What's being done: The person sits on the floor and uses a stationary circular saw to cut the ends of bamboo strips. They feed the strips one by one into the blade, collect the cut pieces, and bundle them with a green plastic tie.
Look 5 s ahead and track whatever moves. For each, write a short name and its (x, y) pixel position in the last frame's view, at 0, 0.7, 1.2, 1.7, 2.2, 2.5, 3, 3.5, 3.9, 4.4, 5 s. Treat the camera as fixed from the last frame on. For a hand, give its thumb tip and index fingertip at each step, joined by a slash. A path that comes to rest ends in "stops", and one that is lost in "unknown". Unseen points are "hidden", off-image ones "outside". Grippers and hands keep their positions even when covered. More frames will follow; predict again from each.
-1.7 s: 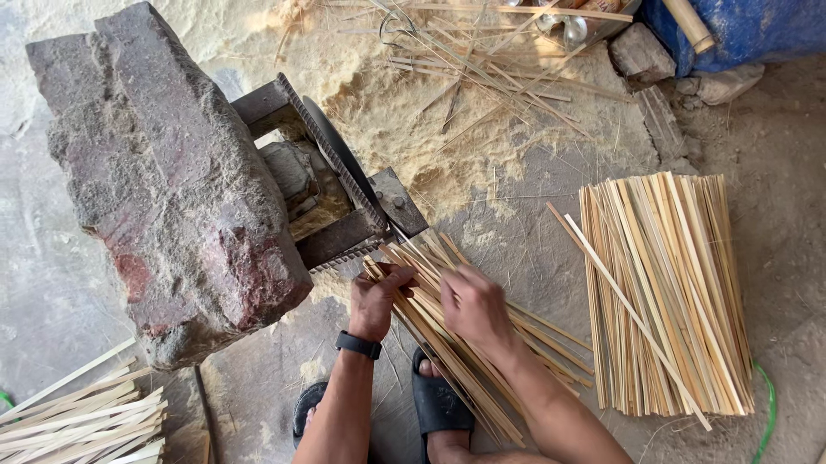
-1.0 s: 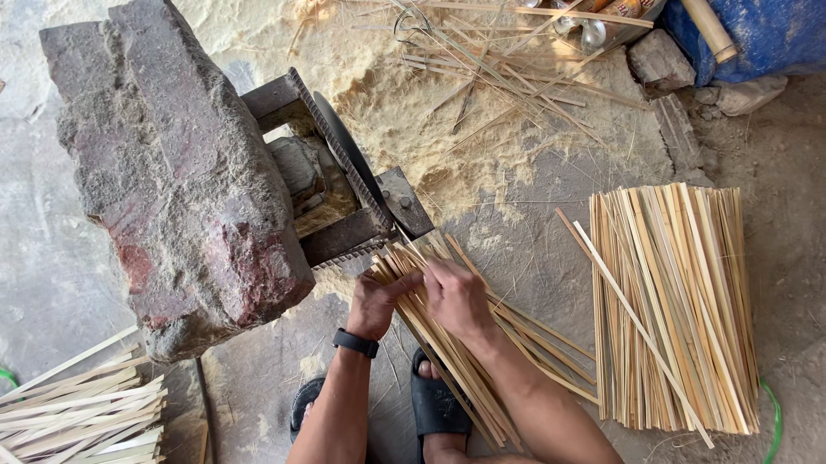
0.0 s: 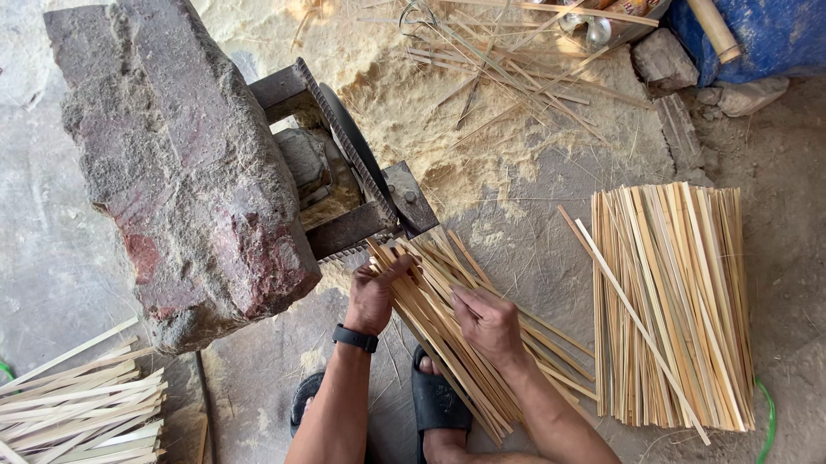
left hand: (406, 264)/(407, 264) (404, 264)/(403, 258) (405, 273)/(406, 264) (413, 266)/(411, 264) (407, 263)/(409, 264) (409, 262)/(412, 256) (407, 269)/(408, 268) (411, 281)/(418, 264) (416, 275)/(413, 267) (415, 274)/(411, 267) (423, 273)/(418, 264)
right hand: (456, 295)/(453, 285) (438, 283)/(443, 269) (428, 262)/(425, 251) (442, 295)/(440, 287) (433, 269)/(433, 260) (447, 289)/(445, 279) (441, 280)/(444, 272) (435, 264)/(430, 256) (445, 298)/(450, 281) (433, 266)/(431, 257) (441, 296)/(441, 282)

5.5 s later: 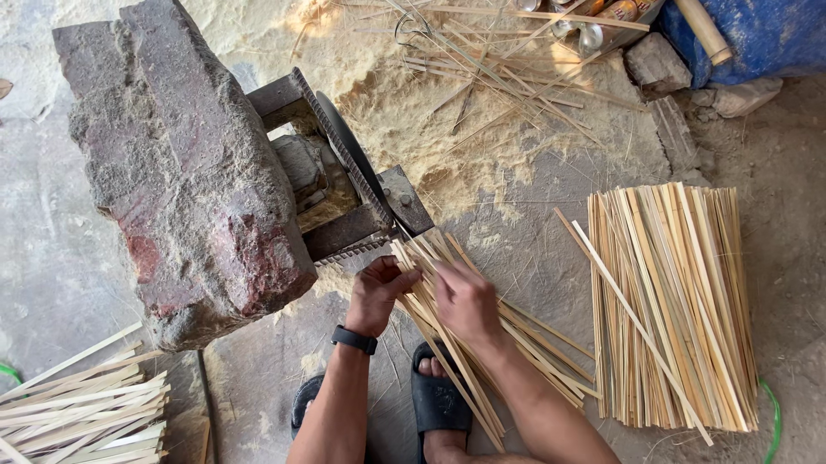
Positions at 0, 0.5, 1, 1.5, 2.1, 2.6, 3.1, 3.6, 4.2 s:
small bunch of thin bamboo strips: (447, 353) (445, 351) (445, 355) (441, 353) (447, 352) (445, 361) (460, 362) (467, 329) (499, 321)
left hand: (413, 276)/(408, 268) (411, 270)/(414, 258) (408, 265)/(410, 264) (401, 264)/(408, 255) (400, 267)/(401, 263) (400, 269)/(398, 257) (419, 294)/(423, 291) (419, 274)/(418, 262) (426, 288)/(426, 282)
right hand: (436, 275)/(437, 264) (432, 270)/(431, 262) (441, 289)/(445, 275) (434, 271)/(433, 257) (418, 256)/(416, 248) (436, 289)/(432, 283) (445, 296)/(450, 282) (428, 262)/(425, 259) (482, 365)/(519, 299)

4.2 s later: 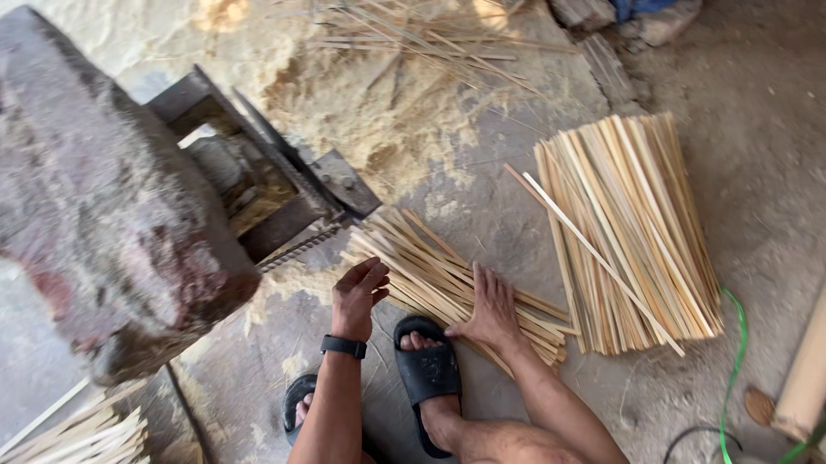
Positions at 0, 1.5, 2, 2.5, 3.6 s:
thick handful of pale bamboo strips: hidden (607, 226) (642, 214) (679, 207) (562, 258)
left hand: (378, 267)/(378, 262) (432, 285)/(423, 278) unknown
right hand: (450, 330)/(474, 259) (640, 302)/(666, 280) (670, 293)/(687, 294) (712, 292)/(737, 289) (604, 348)/(642, 319)

